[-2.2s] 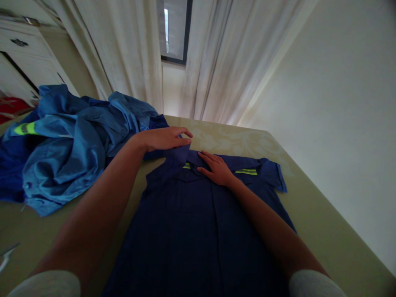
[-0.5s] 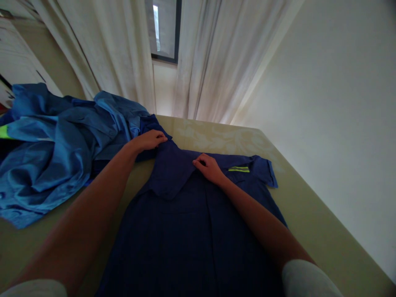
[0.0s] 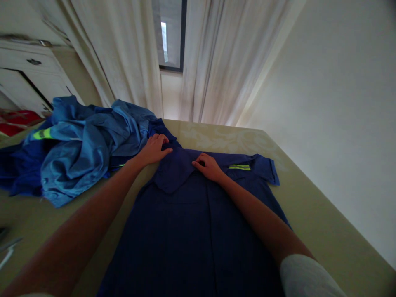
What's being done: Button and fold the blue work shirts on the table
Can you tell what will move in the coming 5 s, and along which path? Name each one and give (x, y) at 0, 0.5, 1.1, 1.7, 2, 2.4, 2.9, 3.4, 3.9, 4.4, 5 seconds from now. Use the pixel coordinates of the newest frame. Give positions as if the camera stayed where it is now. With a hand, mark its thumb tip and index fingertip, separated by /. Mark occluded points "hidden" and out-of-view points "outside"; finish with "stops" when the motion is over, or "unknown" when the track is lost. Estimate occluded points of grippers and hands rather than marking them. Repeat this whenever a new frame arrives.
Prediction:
navy blue work shirt: (195, 219) (197, 224) (198, 222) (205, 220) (207, 217) (211, 212) (214, 211) (214, 213) (214, 212) (211, 209) (211, 210)
left hand: (170, 150)/(167, 142) (143, 181)/(154, 173) (143, 182)/(153, 174) (154, 181)/(159, 176) (209, 174)/(211, 170) (245, 170)/(244, 160) (244, 172)/(246, 162) (244, 172)/(247, 163) (243, 171)/(248, 168) (240, 154)/(241, 161) (239, 159)/(234, 165)
right hand: (191, 162)/(195, 166) (190, 165)/(195, 169) (193, 162)/(194, 162) (266, 166)/(277, 166) (266, 168)/(269, 163) (270, 160)/(279, 153) (275, 163)/(279, 152) (276, 163)/(281, 155) (270, 161)/(268, 151) (243, 172)/(236, 158) (231, 182)/(223, 180)

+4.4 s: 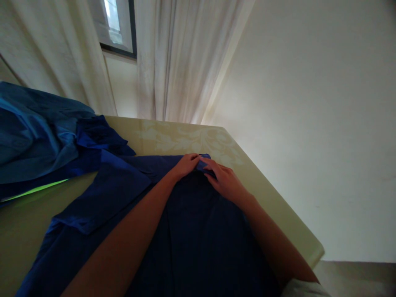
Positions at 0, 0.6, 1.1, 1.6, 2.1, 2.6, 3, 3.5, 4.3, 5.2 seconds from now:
navy blue work shirt: (173, 223) (173, 224) (171, 226) (172, 227) (171, 227) (172, 228) (169, 234) (165, 242) outside outside
left hand: (202, 155)/(204, 161) (202, 159)/(197, 166) (198, 159)/(198, 163) (196, 159)/(198, 157) (197, 162)/(200, 155) (197, 159)/(198, 162) (186, 155)/(184, 153) (118, 209)/(122, 184) outside unknown
right hand: (205, 174)/(197, 161) (193, 187)/(185, 186) (203, 189)/(196, 189) (197, 185)/(194, 184) (213, 170)/(210, 165) (200, 173)/(201, 159) (195, 177)/(199, 161) (195, 177)/(198, 162) (241, 237)/(237, 213) outside

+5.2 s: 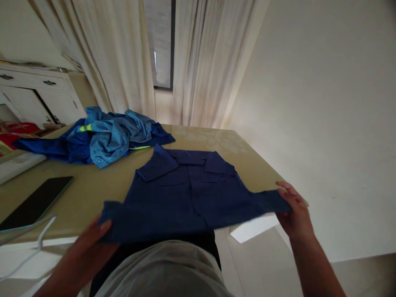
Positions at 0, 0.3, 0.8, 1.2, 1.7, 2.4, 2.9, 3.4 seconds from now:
navy blue work shirt: (189, 194) (189, 163) (187, 171) (188, 189) (188, 178) (200, 196) (236, 158) (242, 146)
left hand: (113, 215)/(128, 204) (143, 154)/(143, 151) (140, 182)/(134, 185) (144, 170)/(140, 166) (151, 155)/(151, 151) (179, 169)/(175, 167) (206, 169)/(206, 168) (206, 170)/(208, 170)
right hand: (275, 188)/(274, 183) (241, 151)/(243, 152) (239, 182)/(241, 173) (236, 174)/(238, 168) (227, 160)/(227, 156) (234, 173)/(231, 170) (214, 151)/(221, 147) (223, 143)/(224, 140)

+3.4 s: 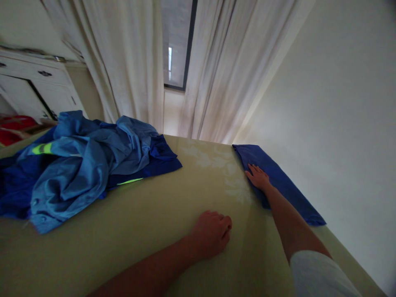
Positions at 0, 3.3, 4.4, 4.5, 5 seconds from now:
navy blue work shirt: (275, 180) (292, 203) stops
light blue work shirt with yellow stripe: (74, 169) (189, 245) outside outside outside
left hand: (227, 233)/(229, 230) (134, 254)/(132, 218) (131, 237)/(125, 227) (146, 234)/(141, 225) (161, 250)/(162, 221)
right hand: (246, 171)/(248, 165) (244, 249)/(229, 219) (295, 238)/(291, 238) (297, 238)/(290, 234) (187, 214)/(188, 193)

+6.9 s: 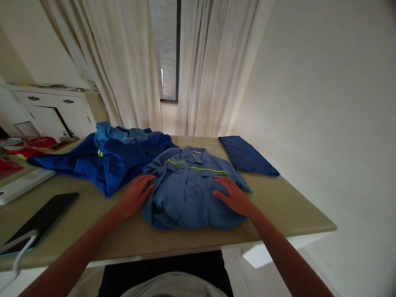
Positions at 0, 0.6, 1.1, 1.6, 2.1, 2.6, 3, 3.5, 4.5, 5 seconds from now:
light blue work shirt with yellow stripe: (192, 190) (195, 170) (193, 168) (191, 188) (193, 219) (190, 212) (187, 211) (187, 213) (193, 213) (193, 213)
left hand: (153, 186)/(156, 178) (172, 169)/(171, 166) (165, 162)/(167, 162) (137, 200)/(150, 183) (106, 261)/(131, 231) (153, 165)/(146, 155) (140, 151)/(141, 154) (139, 156)/(136, 145) (192, 181)/(189, 171) (191, 181)/(188, 171)
right hand: (214, 193)/(212, 181) (224, 164)/(223, 163) (220, 177)/(216, 176) (265, 194)/(263, 197) (303, 225)/(287, 225) (212, 182)/(213, 173) (220, 173)/(223, 168) (238, 174)/(238, 175) (243, 164)/(247, 169) (249, 155)/(251, 153)

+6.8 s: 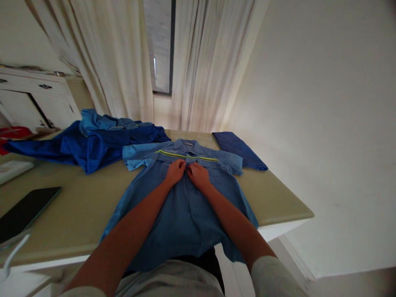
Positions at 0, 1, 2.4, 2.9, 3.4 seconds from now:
left hand: (185, 164)/(186, 164) (188, 171)/(190, 168) (187, 170)/(188, 174) (190, 167)/(189, 171) (191, 185)/(193, 176)
right hand: (189, 170)/(189, 170) (194, 163)/(194, 165) (190, 180)/(188, 181) (190, 176)/(192, 177) (194, 172)/(195, 173)

